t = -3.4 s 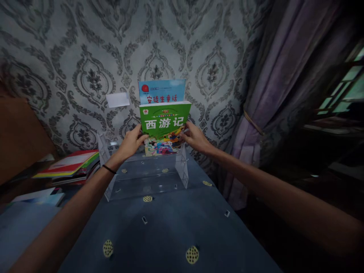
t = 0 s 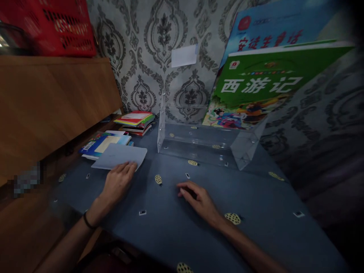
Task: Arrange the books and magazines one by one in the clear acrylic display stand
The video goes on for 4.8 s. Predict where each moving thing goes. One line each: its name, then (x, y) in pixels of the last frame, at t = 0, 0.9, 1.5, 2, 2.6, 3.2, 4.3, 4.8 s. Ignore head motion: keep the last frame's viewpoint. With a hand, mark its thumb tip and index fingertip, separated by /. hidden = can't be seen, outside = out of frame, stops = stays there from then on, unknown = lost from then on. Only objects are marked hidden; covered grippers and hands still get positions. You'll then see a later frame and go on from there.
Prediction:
grey-blue notebook: (121, 157) (184, 191) (179, 187) (179, 186) (179, 187) (176, 189) (169, 186) (168, 185)
left hand: (126, 172)/(137, 165) (175, 191)/(183, 183) (160, 169)/(162, 166) (158, 169)/(162, 168) (159, 170)/(162, 169) (152, 189)/(159, 169) (141, 205)/(148, 201) (141, 202)/(147, 199)
right hand: (180, 188)/(174, 187) (203, 184)/(200, 176) (171, 186)/(167, 186) (163, 183)/(165, 175) (173, 182)/(173, 175) (173, 182)/(173, 175) (156, 202)/(148, 197) (153, 201)/(147, 194)

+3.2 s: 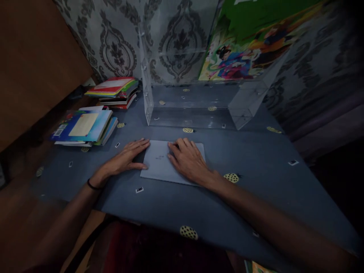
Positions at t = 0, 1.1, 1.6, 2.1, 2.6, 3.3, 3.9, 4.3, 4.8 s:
left hand: (146, 166)/(151, 144) (136, 185)/(144, 179) (136, 182)/(142, 177) (136, 182)/(142, 177) (137, 180)/(142, 177) (150, 151)/(153, 149) (151, 152)/(155, 146) (165, 151)/(170, 147) (197, 149)/(204, 147)
right hand: (168, 154)/(167, 147) (152, 179)/(143, 175) (149, 178)/(142, 172) (150, 162)/(144, 156) (151, 151)/(146, 144) (155, 150)/(153, 146) (195, 151)/(188, 147) (203, 148)/(195, 147) (212, 143)/(201, 138)

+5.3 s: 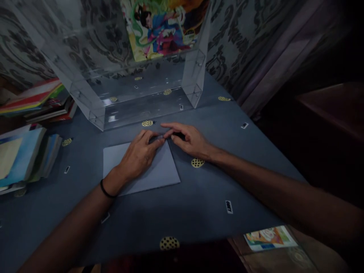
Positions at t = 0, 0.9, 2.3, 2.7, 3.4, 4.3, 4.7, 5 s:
grey-blue notebook: (140, 166) (141, 166) (138, 167) (136, 167) (130, 177) (129, 159) (147, 132) (150, 147)
left hand: (158, 144)/(165, 142) (173, 181)/(183, 180) (174, 186)/(175, 170) (161, 184)/(174, 170) (149, 192)/(156, 182) (130, 173)/(140, 172) (118, 130)/(127, 141) (121, 122)/(124, 128)
right hand: (172, 137)/(157, 126) (173, 136)/(159, 130) (168, 141)/(159, 141) (168, 140)/(158, 142) (168, 194)/(154, 187) (166, 149)/(157, 146) (180, 133)/(173, 133) (181, 140)/(174, 147)

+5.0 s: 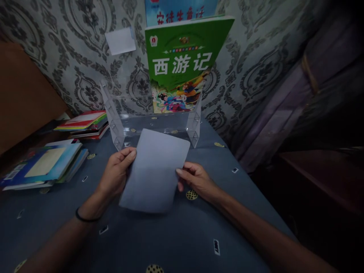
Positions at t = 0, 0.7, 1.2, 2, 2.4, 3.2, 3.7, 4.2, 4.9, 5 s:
grey-blue notebook: (155, 171) (164, 192) stops
left hand: (142, 152)/(140, 155) (144, 177)/(148, 168) (146, 177)/(149, 171) (145, 175)/(149, 171) (145, 175)/(150, 169) (162, 172)/(170, 166) (167, 169)/(177, 163) (167, 170)/(177, 165) (172, 185)/(184, 183) (173, 188)/(185, 186)
right hand: (175, 170)/(172, 175) (171, 177)/(169, 167) (174, 172)/(171, 169) (174, 171)/(167, 164) (174, 171)/(167, 164) (177, 168)/(168, 161) (184, 157)/(179, 149) (182, 160)/(173, 154) (181, 163)/(173, 156) (181, 163)/(173, 156)

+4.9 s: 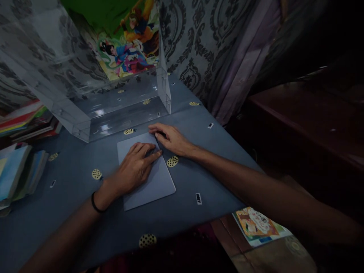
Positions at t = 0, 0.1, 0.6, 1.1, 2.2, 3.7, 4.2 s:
left hand: (151, 159)/(163, 153) (152, 162)/(164, 156) (153, 168)/(168, 162) (157, 188)/(174, 182) (136, 171)/(146, 161) (136, 172)/(145, 160) (137, 213)/(152, 193)
right hand: (156, 134)/(146, 129) (156, 135)/(146, 129) (156, 135)/(146, 129) (157, 135)/(146, 129) (128, 246)/(111, 228) (162, 232)/(140, 204) (164, 232)/(145, 205)

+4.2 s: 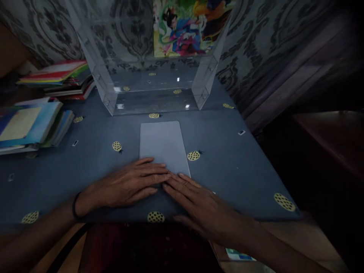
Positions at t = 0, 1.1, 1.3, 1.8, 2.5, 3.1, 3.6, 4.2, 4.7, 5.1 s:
grey-blue notebook: (163, 150) (163, 154) (163, 154) (165, 155) (165, 155) (165, 156) (178, 143) (165, 107) (162, 130) (161, 136)
left hand: (155, 191)/(174, 177) (162, 146)/(173, 137) (161, 145)/(172, 136) (151, 135)/(157, 126) (139, 147)/(151, 144) (142, 148)/(159, 146) (143, 137)/(155, 130) (144, 115)/(140, 125) (140, 115)/(138, 130) (143, 126)/(142, 126)
right hand: (173, 214)/(162, 186) (169, 196)/(156, 170) (167, 174)/(157, 153) (166, 142)/(158, 131) (166, 141)/(158, 131) (167, 141)/(158, 131) (186, 116)/(166, 130) (187, 114)/(184, 127) (180, 123)/(179, 135) (174, 130)/(180, 140)

